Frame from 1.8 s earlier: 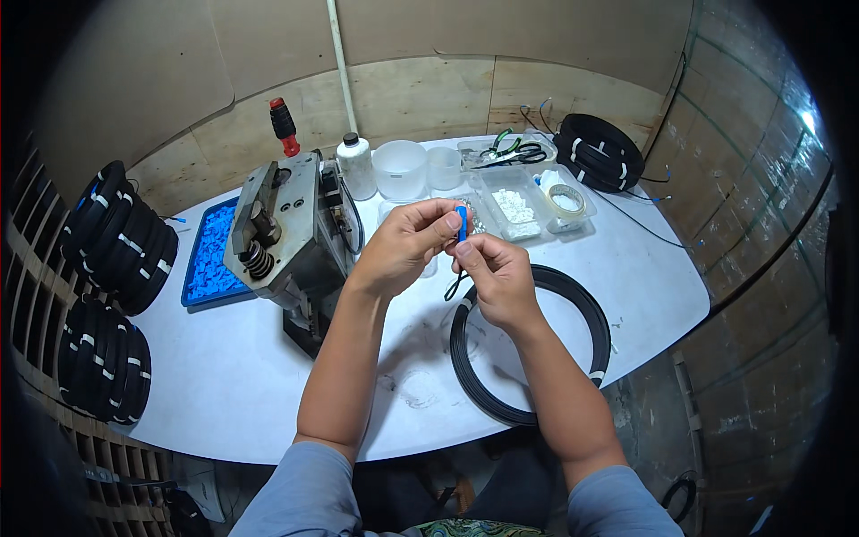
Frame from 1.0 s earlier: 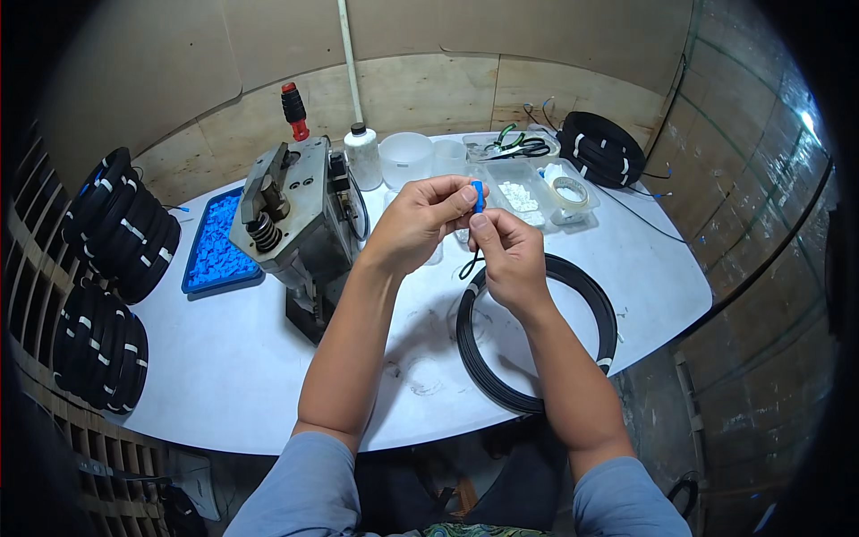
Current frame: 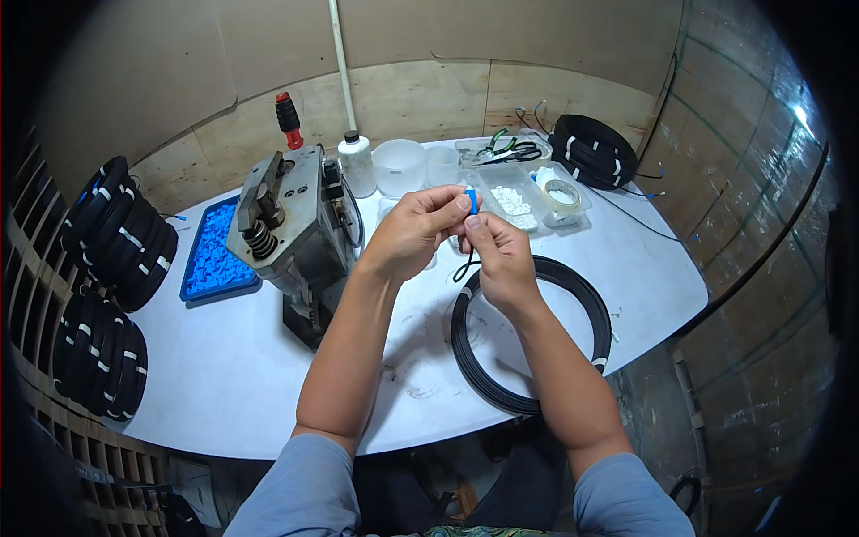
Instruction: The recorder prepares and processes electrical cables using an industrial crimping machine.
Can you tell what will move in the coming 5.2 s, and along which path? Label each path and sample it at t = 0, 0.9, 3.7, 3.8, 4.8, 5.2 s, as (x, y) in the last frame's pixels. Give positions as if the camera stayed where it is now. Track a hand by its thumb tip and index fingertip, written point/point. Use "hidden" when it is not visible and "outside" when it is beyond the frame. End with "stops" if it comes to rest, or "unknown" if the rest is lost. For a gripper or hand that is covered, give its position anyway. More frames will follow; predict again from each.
black cable with blue connector: (471, 203) (448, 185) (459, 192) stops
left hand: (465, 195)/(481, 203) (438, 182)/(453, 177) (453, 187)/(465, 194) (452, 188)/(465, 196) (449, 188)/(463, 195) (452, 191)/(466, 202)
right hand: (470, 219)/(454, 239) (446, 233)/(437, 230) (440, 241)/(436, 241) stops

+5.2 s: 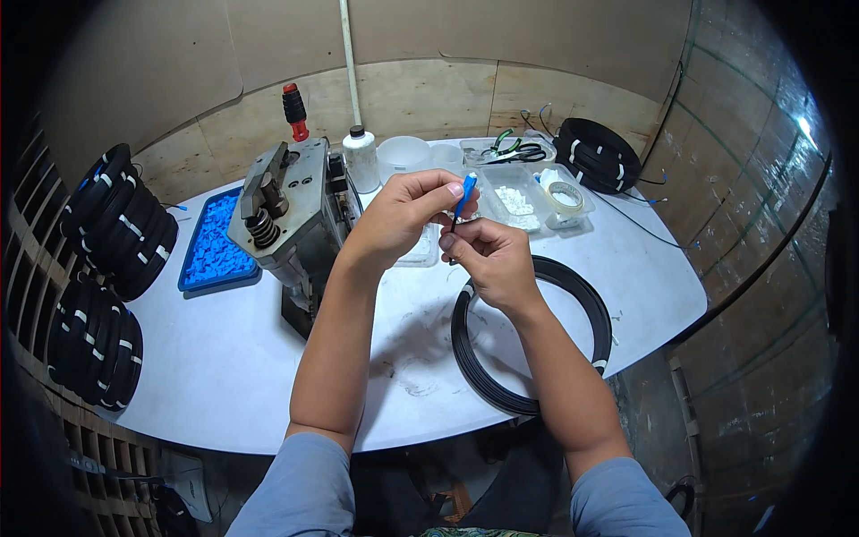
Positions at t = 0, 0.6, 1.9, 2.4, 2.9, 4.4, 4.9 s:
right hand: (445, 242)/(444, 241) (448, 234)/(444, 240) (453, 227)/(445, 223) (456, 225)/(445, 225) (453, 226)/(445, 227) (451, 231)/(447, 236) (449, 232)/(445, 237)

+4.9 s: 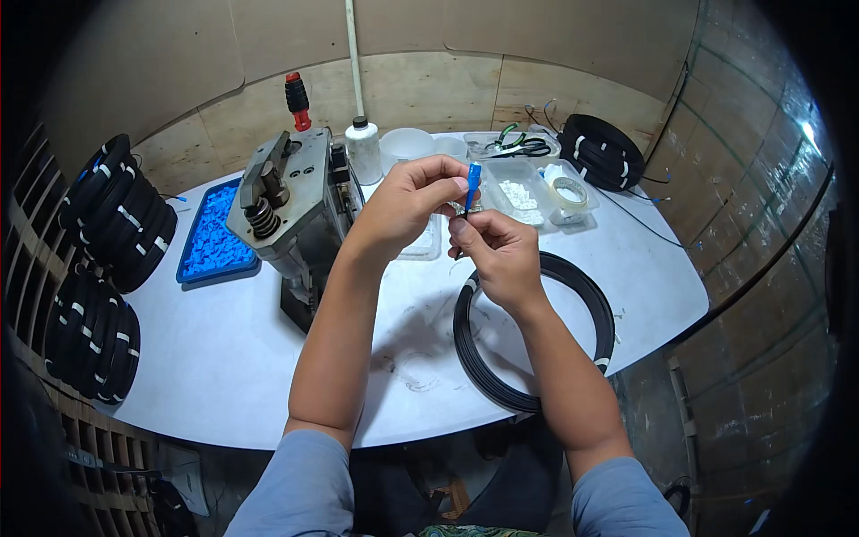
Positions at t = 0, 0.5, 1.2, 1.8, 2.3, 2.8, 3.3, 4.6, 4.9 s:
left hand: (464, 182)/(472, 185) (466, 183)/(474, 188) (470, 182)/(471, 174) (471, 183)/(472, 174) (470, 183)/(477, 174) (470, 184)/(476, 176) (481, 194)/(477, 176) (471, 190)/(474, 182) (473, 188)/(473, 178)

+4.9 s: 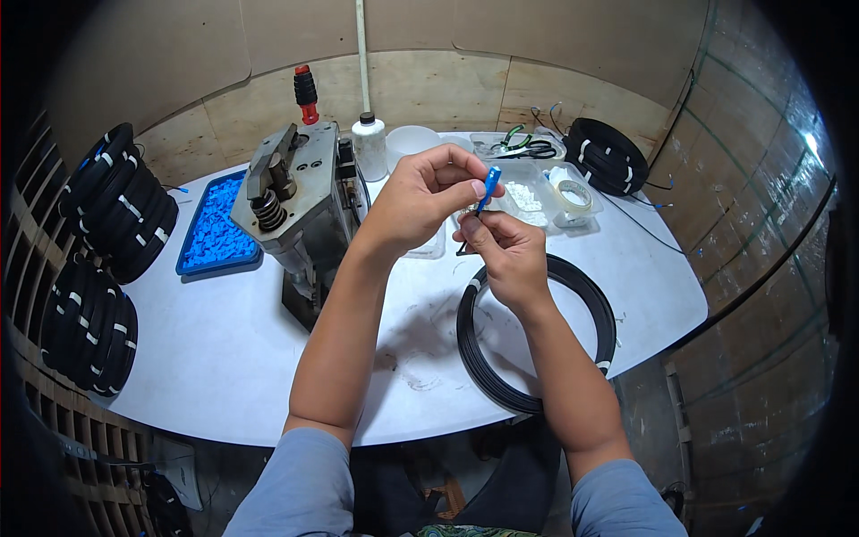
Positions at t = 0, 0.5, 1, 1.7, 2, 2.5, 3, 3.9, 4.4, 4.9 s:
left hand: (483, 188)/(483, 177) (484, 195)/(487, 187) (480, 190)/(485, 179) (487, 196)/(489, 187) (489, 197)/(493, 192) (490, 195)/(493, 188) (487, 193)/(491, 182) (482, 190)/(486, 181) (446, 236)/(433, 243) (424, 233)/(416, 233)

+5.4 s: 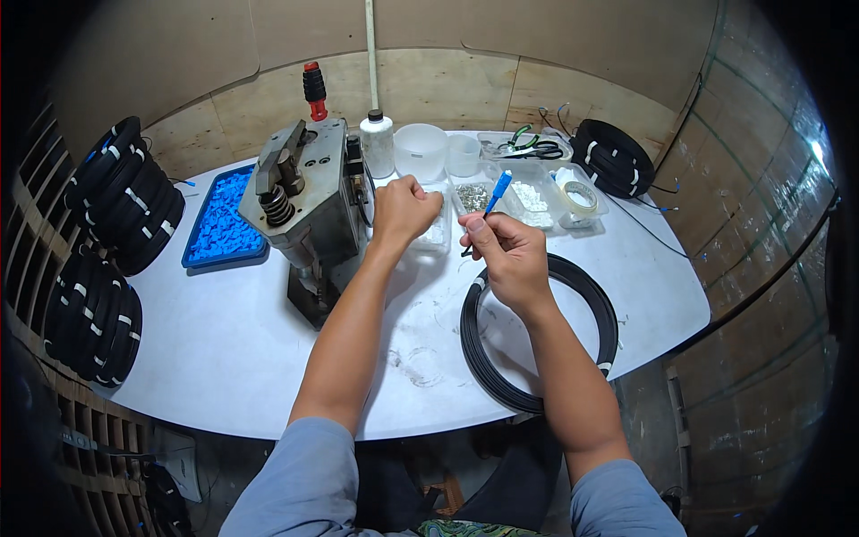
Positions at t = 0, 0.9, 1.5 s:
black cable with blue connector: (499, 189) (490, 192) (479, 191)
left hand: (429, 197)/(417, 204) (453, 155)/(460, 146) (464, 163)/(477, 152)
right hand: (470, 221)/(459, 223) (465, 226)/(453, 228) (464, 229)/(453, 240)

